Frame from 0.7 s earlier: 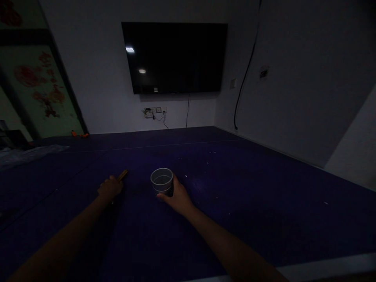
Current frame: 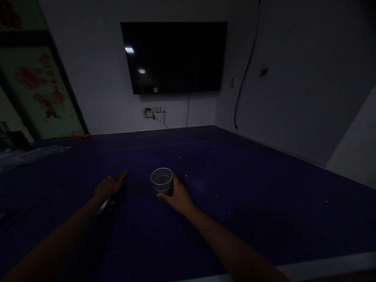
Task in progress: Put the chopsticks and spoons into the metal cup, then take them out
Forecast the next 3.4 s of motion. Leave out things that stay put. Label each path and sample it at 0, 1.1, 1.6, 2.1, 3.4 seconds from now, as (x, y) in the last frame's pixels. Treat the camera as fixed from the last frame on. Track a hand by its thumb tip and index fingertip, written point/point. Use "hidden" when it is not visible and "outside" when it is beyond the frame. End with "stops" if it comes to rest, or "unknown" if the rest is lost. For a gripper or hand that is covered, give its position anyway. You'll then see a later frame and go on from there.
metal cup: (162, 182) (141, 166) (136, 174) stops
bunch of wooden chopsticks: (117, 181) (94, 200) stops
white ceramic spoon: (104, 205) (91, 210) stops
left hand: (124, 181)/(112, 182) (145, 162)/(141, 152) (140, 167)/(136, 158) (141, 168)/(137, 155) (176, 190)/(170, 198)
right hand: (158, 197)/(167, 171) (159, 195)/(170, 169) (162, 194)/(170, 170) (171, 184)/(173, 170) (185, 177)/(192, 188)

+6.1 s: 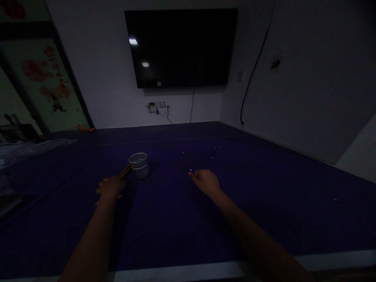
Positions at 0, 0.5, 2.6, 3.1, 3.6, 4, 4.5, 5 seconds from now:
bunch of wooden chopsticks: (119, 178) (119, 178) (103, 150) (170, 175) (167, 178) (167, 180) (166, 181) (167, 183)
white ceramic spoon: (100, 200) hidden (125, 174) (167, 203) (164, 204) (162, 204) (158, 201) (159, 202)
left hand: (125, 180)/(115, 181) (125, 182)/(117, 182) (114, 154)/(113, 154) (176, 176)/(174, 178) (174, 179)/(173, 184) (170, 183)/(172, 185) (167, 179)/(167, 182) (167, 177)/(165, 183)
right hand: (190, 173)/(196, 183) (190, 174)/(196, 183) (189, 174)/(195, 182) (177, 178)/(179, 183) (165, 195)/(166, 179) (167, 197)/(167, 193) (165, 199)/(165, 196) (166, 201)/(166, 195)

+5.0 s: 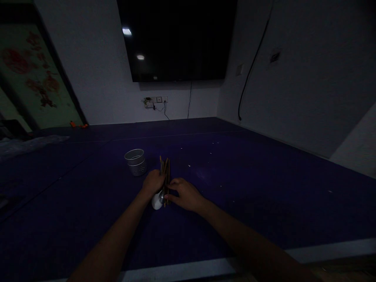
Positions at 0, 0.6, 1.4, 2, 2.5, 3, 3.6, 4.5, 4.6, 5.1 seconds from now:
white ceramic spoon: (157, 199) (157, 200) (155, 199) (157, 193) (169, 193) (170, 193) (175, 189) (183, 181) (182, 182) (186, 183)
large metal spoon: hidden hidden hidden (155, 172) (160, 171) (160, 171) (163, 174) (174, 186) stops
left hand: (165, 173)/(164, 180) (163, 174)/(161, 182) (162, 174)/(160, 181) (160, 170)/(160, 174) (167, 166)/(167, 169) (169, 164)/(169, 169) (169, 164)/(172, 170) (181, 172)/(182, 191) stops
right hand: (165, 198)/(165, 192) (166, 198)/(165, 190) (167, 199)/(163, 191) (167, 194)/(165, 189) (166, 186)/(165, 179) (165, 189)/(165, 182) (169, 184)/(170, 180) (180, 170)/(181, 173) (180, 171)/(180, 175) (179, 171)/(184, 177)

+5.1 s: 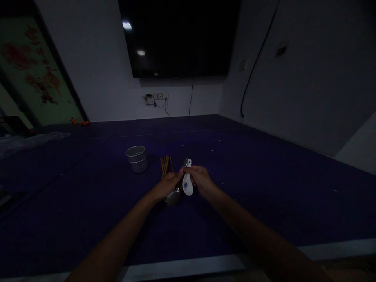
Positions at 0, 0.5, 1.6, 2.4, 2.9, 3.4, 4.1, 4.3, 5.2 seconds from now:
small metal spoon: (166, 198) (166, 198) (166, 198) (166, 198) (166, 198) (166, 196) (164, 189) (171, 181) (186, 194)
left hand: (182, 169)/(185, 187) (168, 174)/(163, 173) (159, 175)/(160, 175) (169, 173)/(165, 176) (172, 179)/(170, 178) (172, 179)/(168, 177) (166, 174)/(166, 180) (174, 172)/(175, 179) (176, 183)/(180, 173)

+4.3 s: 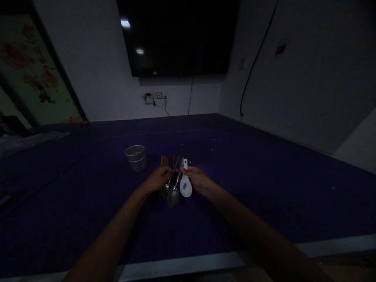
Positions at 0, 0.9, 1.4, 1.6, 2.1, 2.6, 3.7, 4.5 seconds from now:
large metal spoon: (176, 186) (179, 179) stops
small metal spoon: (170, 180) (184, 192) stops
left hand: (173, 171)/(174, 178) (176, 182)/(180, 172) (169, 178)/(171, 172) (168, 175)/(171, 171) (167, 173)/(168, 170) (164, 172)/(166, 172) (165, 173)/(164, 175) (180, 169)/(177, 178)

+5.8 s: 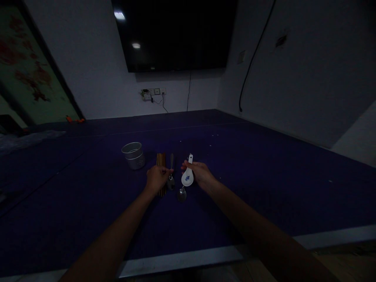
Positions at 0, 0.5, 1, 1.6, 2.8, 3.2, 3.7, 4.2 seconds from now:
small metal spoon: (183, 188) (180, 187) (179, 186) (177, 180) stops
left hand: (173, 170)/(171, 175) (173, 172)/(170, 176) (172, 172)/(168, 177) (168, 171)/(164, 169) (166, 174)/(166, 167) (166, 175)/(166, 170) (162, 170)/(162, 172) (160, 169)/(162, 172)
right hand: (184, 163)/(183, 165) (183, 162)/(182, 166) (183, 162)/(183, 166) (181, 162)/(182, 166) (179, 163)/(180, 167) (180, 163)/(179, 166) (181, 164)/(180, 169) (180, 169)/(188, 177)

